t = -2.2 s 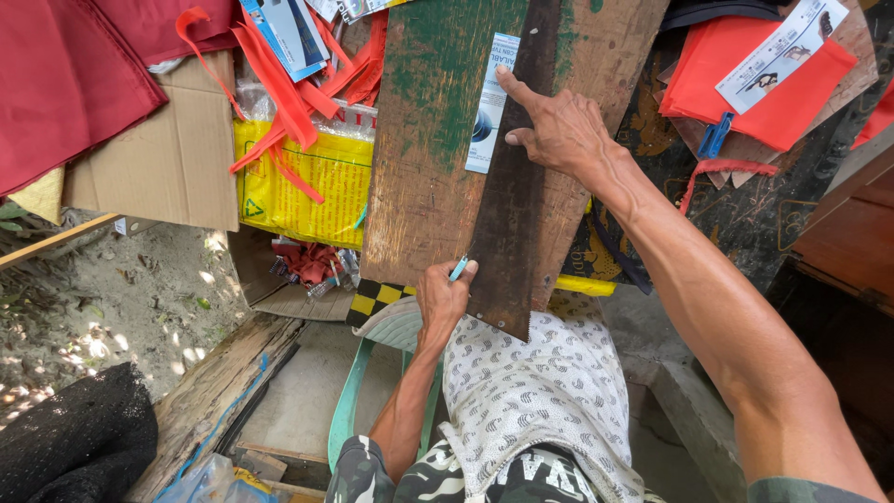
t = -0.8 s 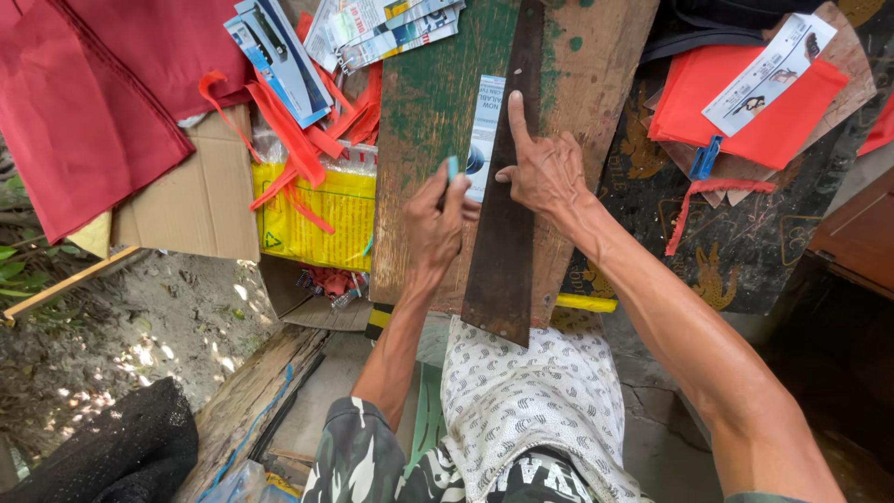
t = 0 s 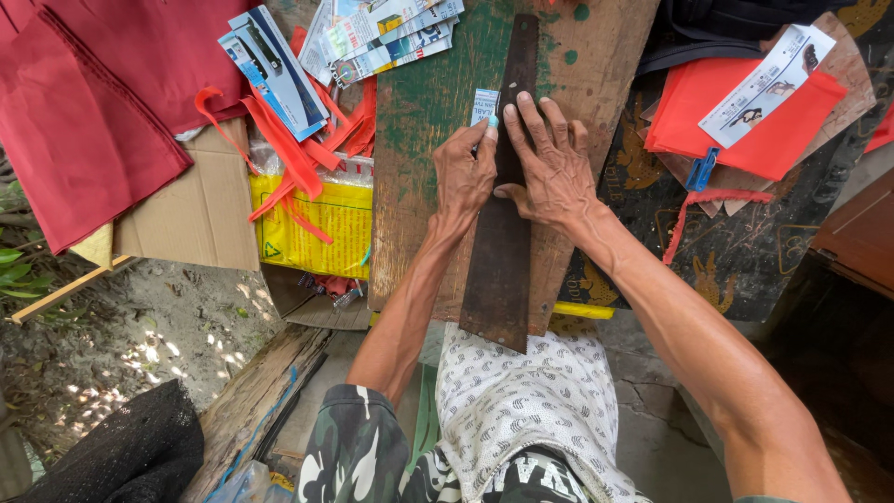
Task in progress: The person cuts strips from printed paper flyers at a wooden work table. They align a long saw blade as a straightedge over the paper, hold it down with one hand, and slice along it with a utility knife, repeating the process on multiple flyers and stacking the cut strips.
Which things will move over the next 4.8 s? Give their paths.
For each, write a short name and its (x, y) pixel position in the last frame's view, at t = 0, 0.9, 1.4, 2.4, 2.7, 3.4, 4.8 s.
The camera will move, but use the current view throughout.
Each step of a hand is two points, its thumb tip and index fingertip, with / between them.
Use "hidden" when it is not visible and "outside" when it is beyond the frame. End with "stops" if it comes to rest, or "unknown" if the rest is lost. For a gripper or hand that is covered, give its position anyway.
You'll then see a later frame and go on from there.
light blue utility knife: (492, 126) (496, 122) (489, 162) (488, 162) (493, 124) (494, 131) (464, 115)
left hand: (491, 128)/(490, 116) (496, 133)/(495, 131) (488, 177)/(487, 174) (485, 173)/(485, 178) (493, 127)/(495, 132) (493, 137)/(492, 137) (482, 119)/(467, 91)

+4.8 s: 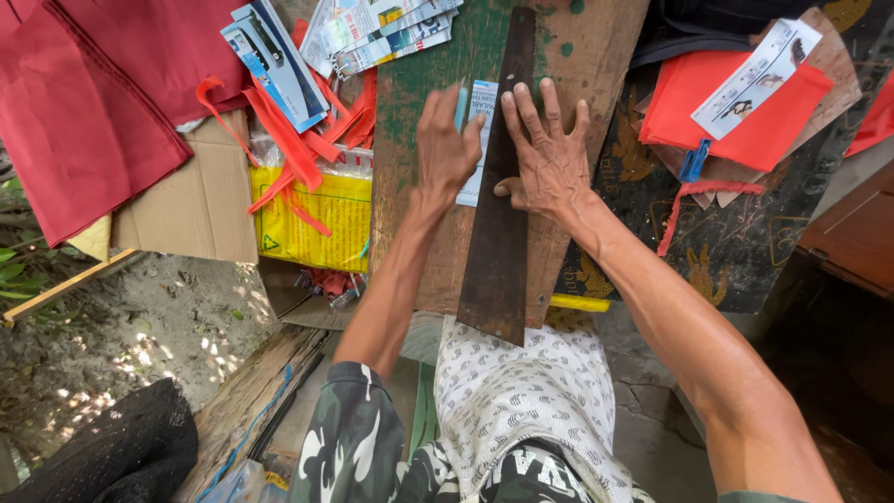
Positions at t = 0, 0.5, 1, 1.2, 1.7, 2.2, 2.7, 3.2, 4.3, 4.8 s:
light blue utility knife: (461, 110) (450, 77) (491, 121) (491, 119) (483, 160) (476, 197) (470, 231) (420, 239) (396, 256) (396, 256)
pale blue printed paper strip: (478, 142) (457, 128) (457, 118) (457, 118) (457, 118) (457, 118) (457, 118) (457, 118) (468, 115) (472, 135)
left hand: (479, 114)/(465, 87) (464, 88)/(447, 63) (489, 123)/(490, 111) (487, 122)/(488, 111) (490, 129)/(491, 133) (481, 169)/(481, 172) (468, 235)/(469, 228) (430, 239)/(433, 233) (466, 151)/(437, 124) (463, 138)/(436, 105)

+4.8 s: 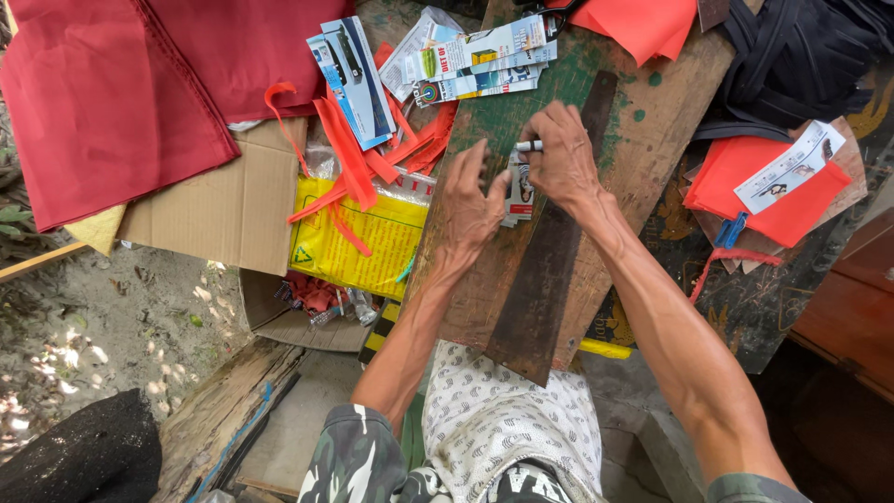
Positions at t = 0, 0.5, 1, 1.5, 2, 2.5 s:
white and red printed paper strip: (522, 189) (496, 92) hidden hidden hidden hidden
stack of printed paper strips: (483, 59) (483, 59) (491, 87) (506, 118) (513, 121) (519, 132)
left hand: (508, 176)/(485, 141) (479, 121)/(489, 109) (483, 119)/(483, 55) (480, 141)/(477, 122) (473, 151)/(474, 121) (476, 150)/(484, 115)
right hand: (532, 152)/(533, 139) (525, 111)/(552, 37) (523, 116)/(511, 65) (533, 132)/(539, 124) (535, 149)/(545, 118) (533, 152)/(542, 123)

